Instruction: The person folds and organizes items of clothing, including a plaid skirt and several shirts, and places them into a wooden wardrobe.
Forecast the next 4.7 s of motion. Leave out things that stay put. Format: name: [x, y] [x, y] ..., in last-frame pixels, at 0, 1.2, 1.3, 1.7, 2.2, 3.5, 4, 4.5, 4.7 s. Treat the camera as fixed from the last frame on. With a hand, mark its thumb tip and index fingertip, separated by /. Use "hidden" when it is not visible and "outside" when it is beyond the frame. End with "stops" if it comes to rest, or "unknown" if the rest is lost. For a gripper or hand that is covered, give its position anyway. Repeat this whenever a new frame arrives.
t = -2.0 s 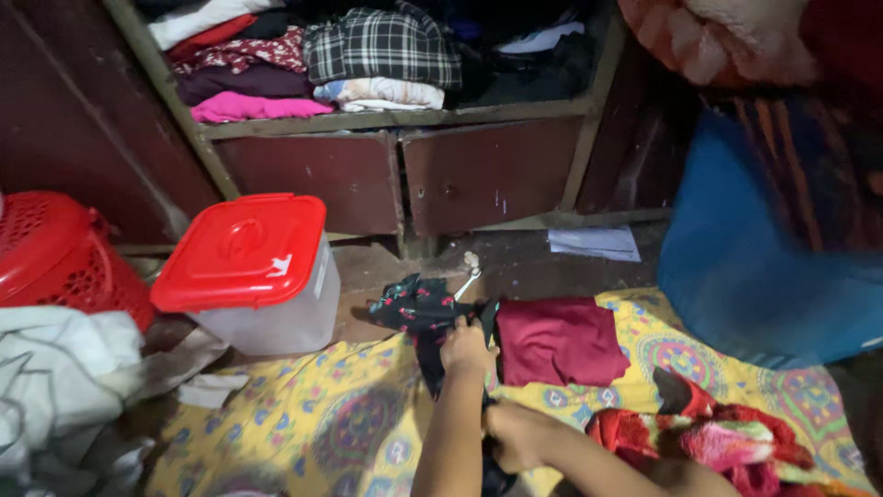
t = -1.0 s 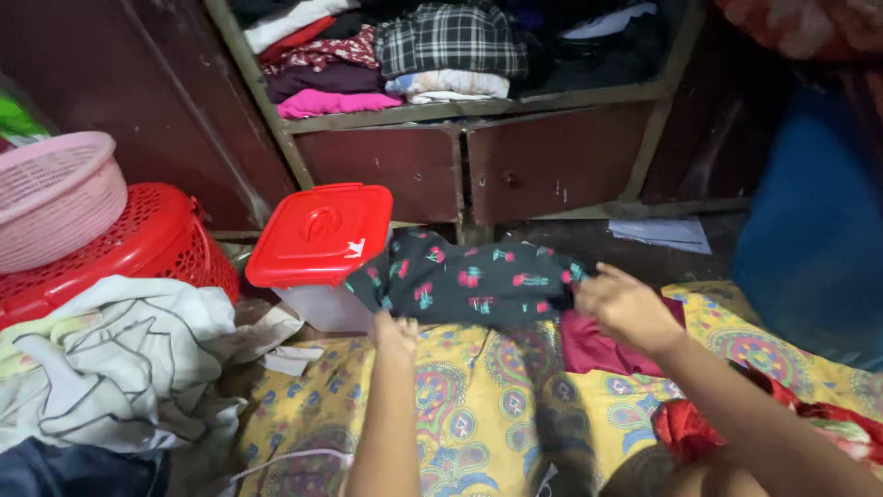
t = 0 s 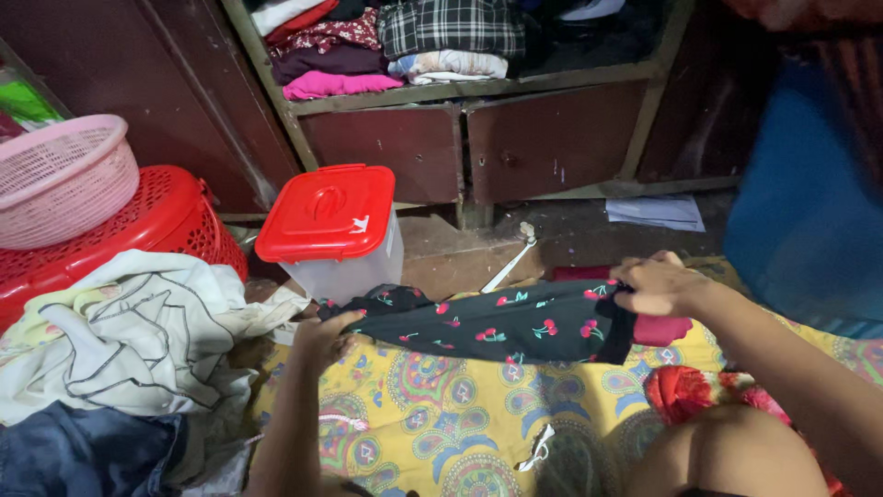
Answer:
black cherry-print garment: [480, 326] [481, 376] [480, 377] [513, 362] [470, 376] [467, 383] [466, 389] [462, 387] [468, 394]
left hand: [354, 318]/[360, 317] [370, 368]/[369, 354] [432, 370]/[433, 355] [491, 390]/[481, 373] [385, 346]/[414, 354] [442, 428]/[444, 423] [444, 439]/[455, 432] [448, 412]/[463, 401] [452, 487]/[464, 440]
right hand: [624, 301]/[616, 278] [591, 351]/[603, 350] [585, 358]/[591, 352] [641, 305]/[643, 303] [441, 340]/[445, 334] [555, 422]/[555, 382] [520, 481]/[503, 429] [532, 406]/[512, 384] [537, 459]/[516, 430]

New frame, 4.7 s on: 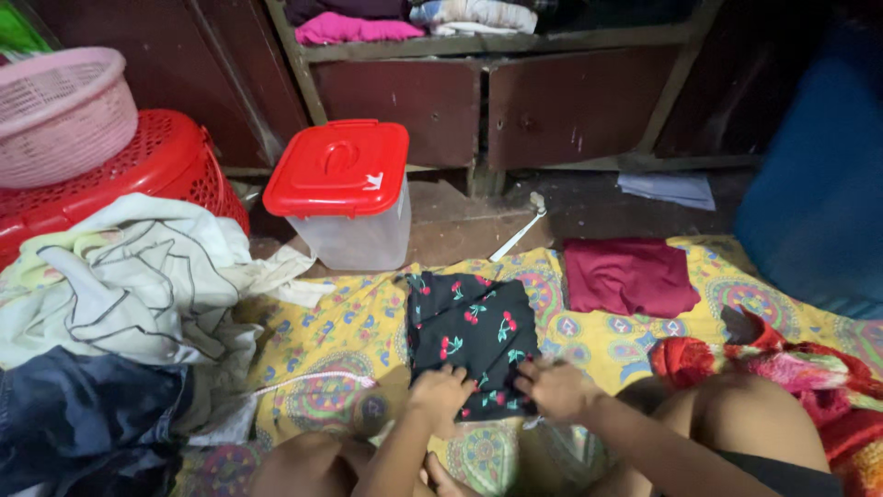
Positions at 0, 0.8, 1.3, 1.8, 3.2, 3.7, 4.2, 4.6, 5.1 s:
black cherry-print garment: [472, 342] [472, 300] [458, 299] [459, 296] [614, 244] [628, 278] [603, 201] outside outside
folded maroon garment: [628, 276] [628, 276] [628, 276] [628, 276] [628, 276] [641, 311] [616, 243] [600, 132] [583, 22]
left hand: [454, 429]/[466, 386] [415, 283]/[423, 256] [465, 346]/[391, 297] [413, 308]/[403, 308] [604, 280]/[587, 239] [593, 270]/[584, 280] [572, 184]/[578, 193] outside outside
right hand: [538, 403]/[519, 377] [531, 271]/[532, 263] [500, 292]/[521, 297] [501, 283]/[519, 296] [623, 257]/[637, 234] [663, 277]/[651, 292] [629, 211]/[620, 228] outside outside

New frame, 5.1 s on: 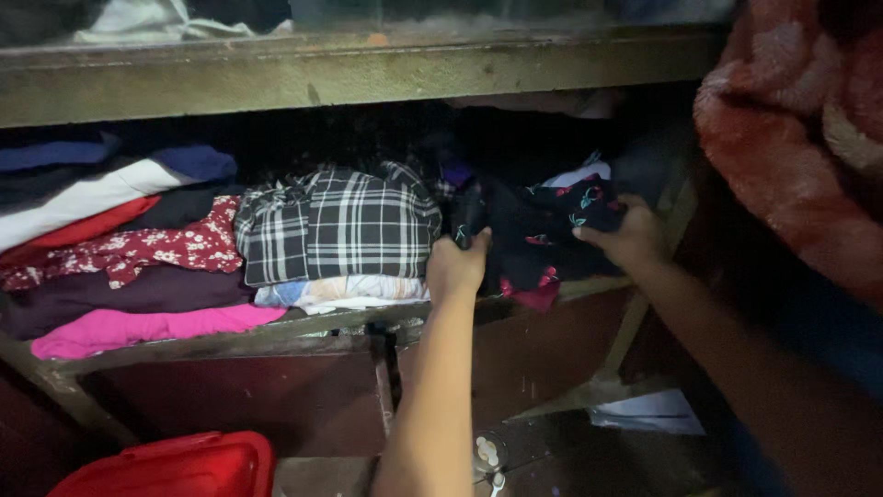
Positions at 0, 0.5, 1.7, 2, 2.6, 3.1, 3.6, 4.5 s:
black cherry-print garment: [535, 228] [557, 229] [557, 229] [557, 229] [557, 229] hidden hidden hidden
left hand: [487, 232]/[467, 248] [503, 333]/[485, 261] outside [362, 477]/[349, 379] outside/[307, 427] outside outside outside
right hand: [576, 227]/[613, 199] [549, 282]/[573, 229] [536, 355]/[535, 298] [513, 311]/[535, 259] [487, 381]/[493, 327] outside outside outside

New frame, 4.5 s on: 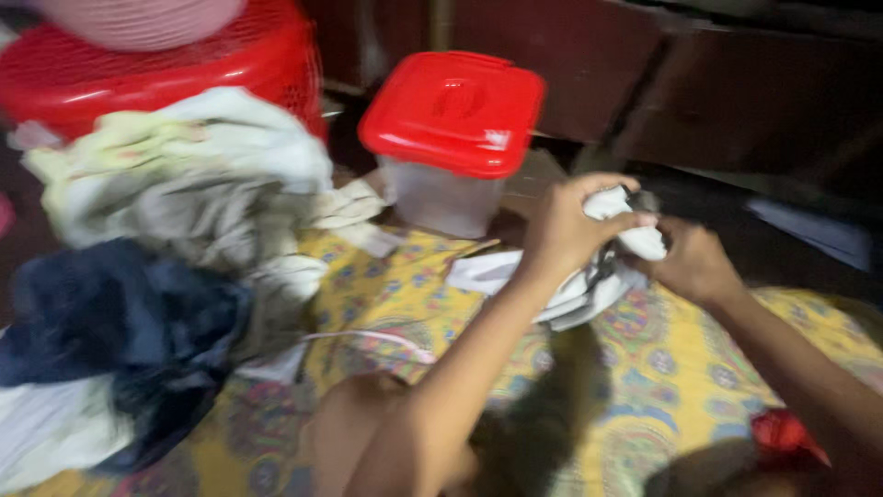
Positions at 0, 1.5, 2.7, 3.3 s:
white shirt with black seams: [593, 262] [648, 342] [619, 343] [645, 299]
left hand: [650, 219]/[636, 189] [509, 380]/[527, 369] [513, 259]/[508, 258] [547, 219]/[529, 217]
right hand: [625, 258]/[647, 238] [647, 457]/[649, 434] [717, 313]/[717, 320] [760, 234]/[748, 239]

